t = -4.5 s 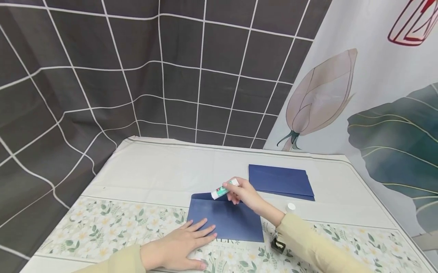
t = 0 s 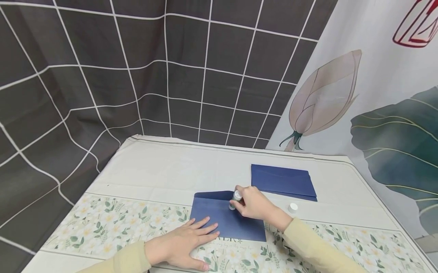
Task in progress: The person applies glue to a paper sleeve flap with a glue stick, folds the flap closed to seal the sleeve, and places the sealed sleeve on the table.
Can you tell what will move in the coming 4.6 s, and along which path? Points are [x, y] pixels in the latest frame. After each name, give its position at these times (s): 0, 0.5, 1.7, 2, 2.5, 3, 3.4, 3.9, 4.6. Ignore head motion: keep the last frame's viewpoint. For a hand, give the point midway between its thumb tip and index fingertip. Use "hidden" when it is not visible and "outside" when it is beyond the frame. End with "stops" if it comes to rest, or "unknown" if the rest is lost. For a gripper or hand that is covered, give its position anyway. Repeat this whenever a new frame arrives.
green and white glue stick: [235, 199] [244, 200] [261, 203] [263, 203] [252, 199] [257, 199] [261, 201] [265, 200] [249, 180]
right hand: [236, 202] [244, 203] [261, 205] [262, 203] [252, 201] [256, 200] [261, 201] [264, 204] [251, 182]

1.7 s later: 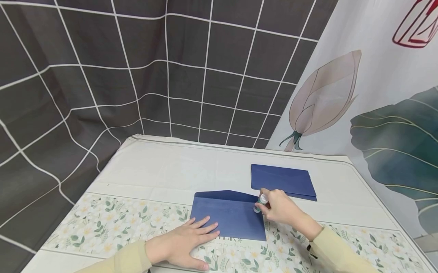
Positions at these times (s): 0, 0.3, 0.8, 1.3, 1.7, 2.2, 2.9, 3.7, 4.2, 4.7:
green and white glue stick: [261, 202] [263, 202] [252, 198] [257, 199] [262, 200] [265, 200] [249, 180] [241, 184] [239, 190] [238, 193]
right hand: [261, 204] [262, 203] [252, 200] [256, 200] [261, 200] [264, 203] [251, 181] [244, 185] [241, 193] [239, 195]

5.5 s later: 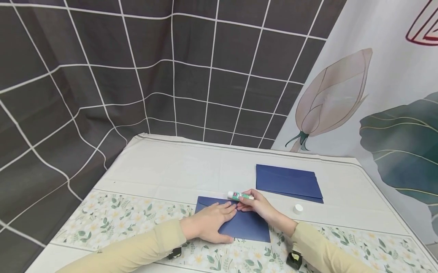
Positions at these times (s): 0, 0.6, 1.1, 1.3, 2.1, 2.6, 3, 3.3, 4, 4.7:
green and white glue stick: [240, 196] [241, 196] [243, 196] [244, 196] [250, 197] [251, 198] [255, 197] [255, 197] [259, 195] [263, 196]
left hand: [238, 227] [238, 227] [234, 225] [231, 225] [213, 220] [207, 219] [207, 220] [207, 219] [205, 211] [205, 210]
right hand: [243, 198] [242, 199] [245, 199] [245, 199] [252, 199] [253, 199] [258, 198] [258, 199] [262, 196] [266, 196]

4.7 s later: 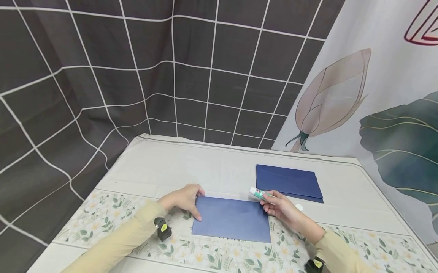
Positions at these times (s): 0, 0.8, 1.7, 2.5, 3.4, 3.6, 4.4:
blue paper envelope: [231, 218] [236, 198] [273, 173] [286, 179] stops
green and white glue stick: [263, 196] [275, 194] [265, 232] [263, 235] [258, 201] [254, 201] [252, 201]
left hand: [205, 209] [213, 182] [251, 157] [259, 165] [251, 202] stops
right hand: [266, 196] [279, 197] [270, 235] [269, 236] [263, 204] [259, 203] [261, 199]

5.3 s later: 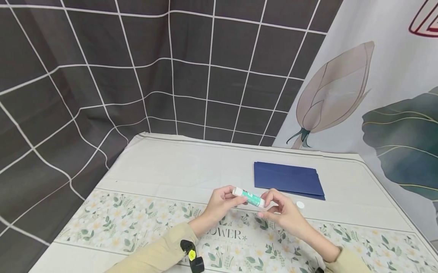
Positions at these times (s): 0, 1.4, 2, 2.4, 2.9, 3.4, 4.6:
green and white glue stick: [250, 197] [238, 199] [240, 207] [243, 209] [244, 212] [244, 215] [291, 199]
white glue stick cap: [300, 205] [299, 205] [265, 202] [261, 205] [258, 208] [256, 213] [294, 193]
left hand: [247, 198] [245, 201] [248, 210] [251, 212] [253, 214] [252, 217] [242, 205]
right hand: [266, 211] [300, 208] [269, 204] [265, 206] [262, 209] [259, 214] [293, 192]

